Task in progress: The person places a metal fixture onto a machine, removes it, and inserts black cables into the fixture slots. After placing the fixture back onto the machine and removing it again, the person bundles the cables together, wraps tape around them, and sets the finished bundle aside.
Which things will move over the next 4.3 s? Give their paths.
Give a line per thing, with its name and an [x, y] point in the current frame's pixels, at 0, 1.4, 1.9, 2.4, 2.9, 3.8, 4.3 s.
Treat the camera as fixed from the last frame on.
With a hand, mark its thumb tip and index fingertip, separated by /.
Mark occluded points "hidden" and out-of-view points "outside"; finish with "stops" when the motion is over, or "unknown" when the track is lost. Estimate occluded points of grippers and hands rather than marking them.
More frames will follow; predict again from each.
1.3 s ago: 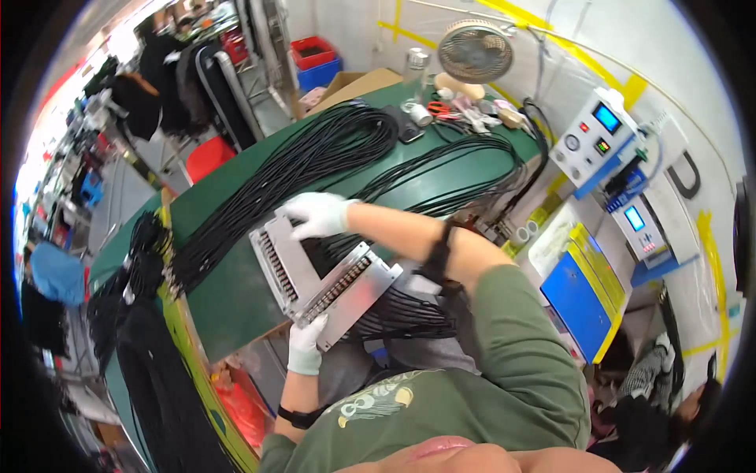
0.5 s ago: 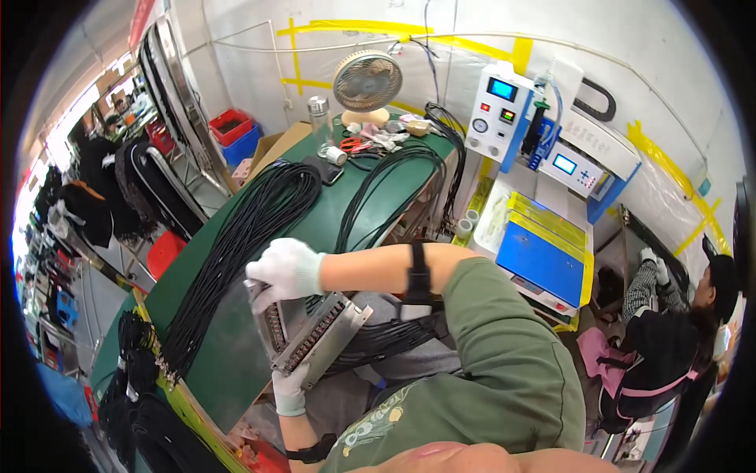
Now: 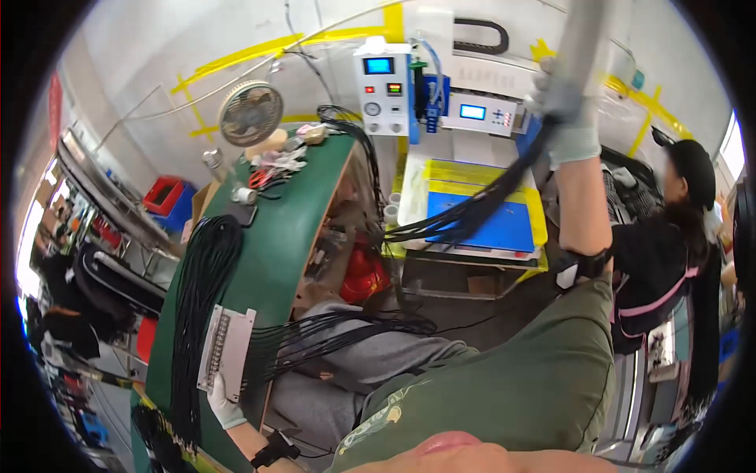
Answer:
metal fixture loaded with black cables: [575, 59] [480, 161] [475, 161] [488, 160] [500, 157] stops
right hand: [571, 53]/[534, 46] [504, 186]/[512, 199] [505, 185]/[514, 195] [506, 192]/[515, 198] [546, 241]/[547, 232] [533, 256]/[539, 236] [503, 237]/[504, 224]

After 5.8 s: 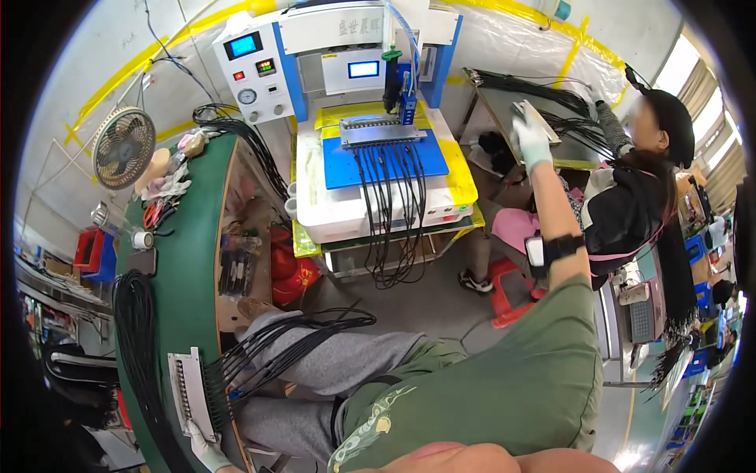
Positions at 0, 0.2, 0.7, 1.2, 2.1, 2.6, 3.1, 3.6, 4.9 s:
hinged metal fixture: [191, 394] [190, 393] [192, 396] [194, 395] [192, 393] [189, 392] [191, 394] [194, 391] [197, 413]
left hand: [187, 420]/[195, 418] [187, 423]/[192, 418] [188, 423]/[194, 419] [188, 422]/[196, 419] [190, 420]/[197, 420] [188, 419]/[192, 418] [189, 420]/[195, 419] [192, 418]/[196, 417] outside
right hand: [513, 117]/[514, 108] [403, 70]/[398, 57] [329, 303]/[314, 291] [268, 246]/[271, 225] [379, 191]/[346, 191] [352, 228]/[329, 240] [311, 274]/[291, 289] [277, 292]/[263, 309] [216, 404]/[216, 395]

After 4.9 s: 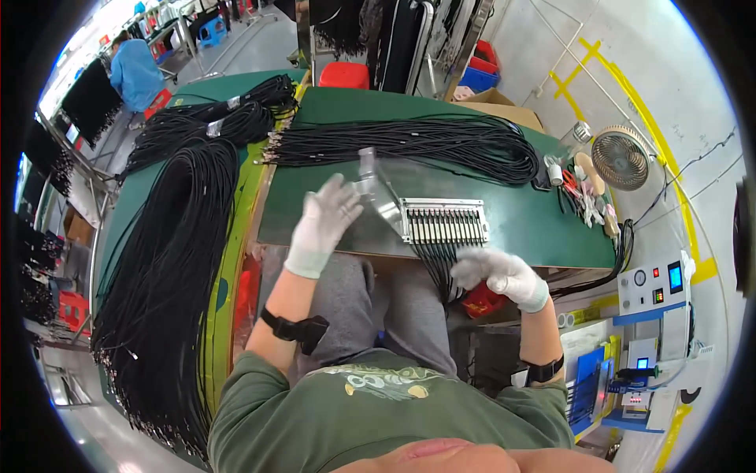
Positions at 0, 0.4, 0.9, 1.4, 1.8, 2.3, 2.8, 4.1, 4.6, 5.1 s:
hinged metal fixture: [443, 222] [441, 223] [439, 226] [445, 236] stops
small bunch of black cables: [442, 267] [457, 274] [474, 237] [432, 307] [425, 293] [417, 177] [389, 172] hidden hidden hidden
large bundle of black cables: [408, 140] [408, 140] [408, 140] [408, 140] [408, 140] [408, 140] [387, 142] [405, 155] [404, 148] [394, 156]
left hand: [303, 190]/[341, 177] [349, 241]/[340, 199] [401, 248]/[396, 205] [399, 253]/[398, 208] [422, 264]/[448, 247] [291, 132]/[316, 139] [268, 160]/[270, 166] [297, 151]/[300, 141] [359, 122]/[362, 89] [460, 142]/[448, 130]
right hand: [495, 283]/[465, 255] [469, 292]/[460, 274] [470, 254]/[454, 257] [451, 333]/[434, 331] [420, 330]/[415, 326] [526, 195]/[522, 176] [430, 177]/[441, 146] [433, 193]/[441, 150] [489, 236]/[493, 190] [491, 212]/[501, 176]

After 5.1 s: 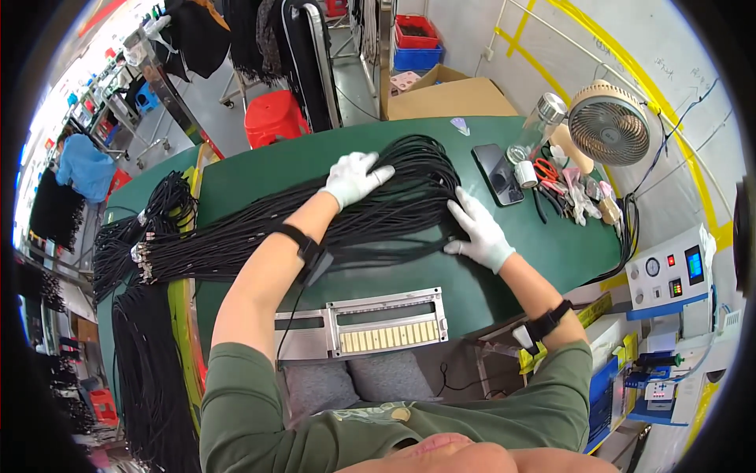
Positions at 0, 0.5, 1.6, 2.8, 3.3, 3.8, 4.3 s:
roll of clear tape: [526, 174] [526, 174] [526, 174] [526, 174] [525, 168] [528, 175] [493, 233]
left hand: [389, 173]/[374, 157] [397, 250]/[392, 178] [396, 239]/[389, 175] [402, 213]/[390, 175] [400, 213]/[388, 173] [406, 218]/[389, 170] [437, 236]/[430, 191]
right hand: [450, 251]/[452, 202] [485, 191]/[500, 171] [445, 264]/[458, 205] [426, 226]/[445, 173] [494, 180]/[520, 161] [522, 183]/[538, 169] [507, 240]/[503, 216]

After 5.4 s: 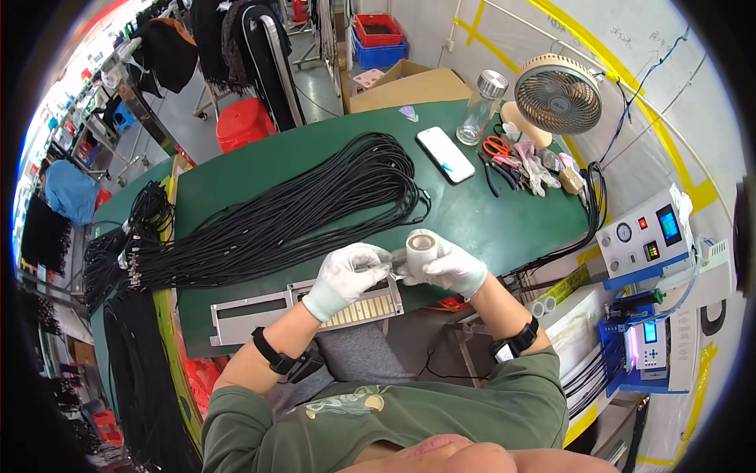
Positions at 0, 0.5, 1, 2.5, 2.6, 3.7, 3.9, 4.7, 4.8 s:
large bundle of black cables: [281, 222] [281, 222] [260, 231] [235, 253] [234, 253] [264, 222] [265, 223] [267, 233] [267, 233]
roll of clear tape: [422, 248] [445, 212] [334, 156] [377, 181] [378, 180] [352, 224] [355, 223] [351, 168] [350, 163]
left hand: [386, 272]/[387, 270] [380, 256]/[382, 252] [342, 214]/[351, 220] [354, 211]/[357, 211] [353, 214]/[355, 213] [345, 180]/[349, 185] [345, 181]/[348, 187] [356, 219]/[358, 215] [352, 218]/[355, 214]
right hand: [428, 265]/[407, 241] [438, 232]/[430, 203] [331, 173]/[334, 147] [370, 164]/[363, 177] [371, 164]/[364, 177] [371, 226]/[352, 215] [369, 223]/[352, 205] [348, 184]/[360, 156] [345, 178]/[360, 153]

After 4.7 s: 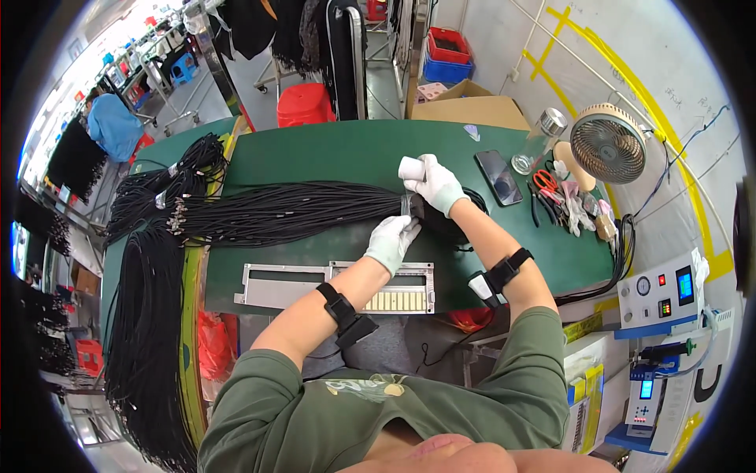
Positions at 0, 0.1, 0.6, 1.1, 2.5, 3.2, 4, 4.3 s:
large bundle of black cables: [321, 208] [320, 209] [326, 202] [321, 194] [332, 197] [338, 204] [350, 198] [343, 192]
roll of clear tape: [411, 169] [411, 164] [415, 179] [398, 213] [401, 230] [423, 193] [398, 239] [431, 248]
left hand: [405, 217]/[407, 214] [401, 216]/[404, 213] [410, 216]/[396, 176] [399, 229]/[411, 219] [405, 230]/[416, 221] [409, 229]/[414, 192] [410, 224]/[413, 232] [431, 248]/[441, 248]
right hand: [406, 183]/[421, 161] [404, 177]/[422, 157] [411, 182]/[418, 190] [424, 215]/[425, 172] [422, 222]/[428, 189] [417, 202]/[422, 199] [395, 208]/[419, 199] [403, 193]/[417, 180]

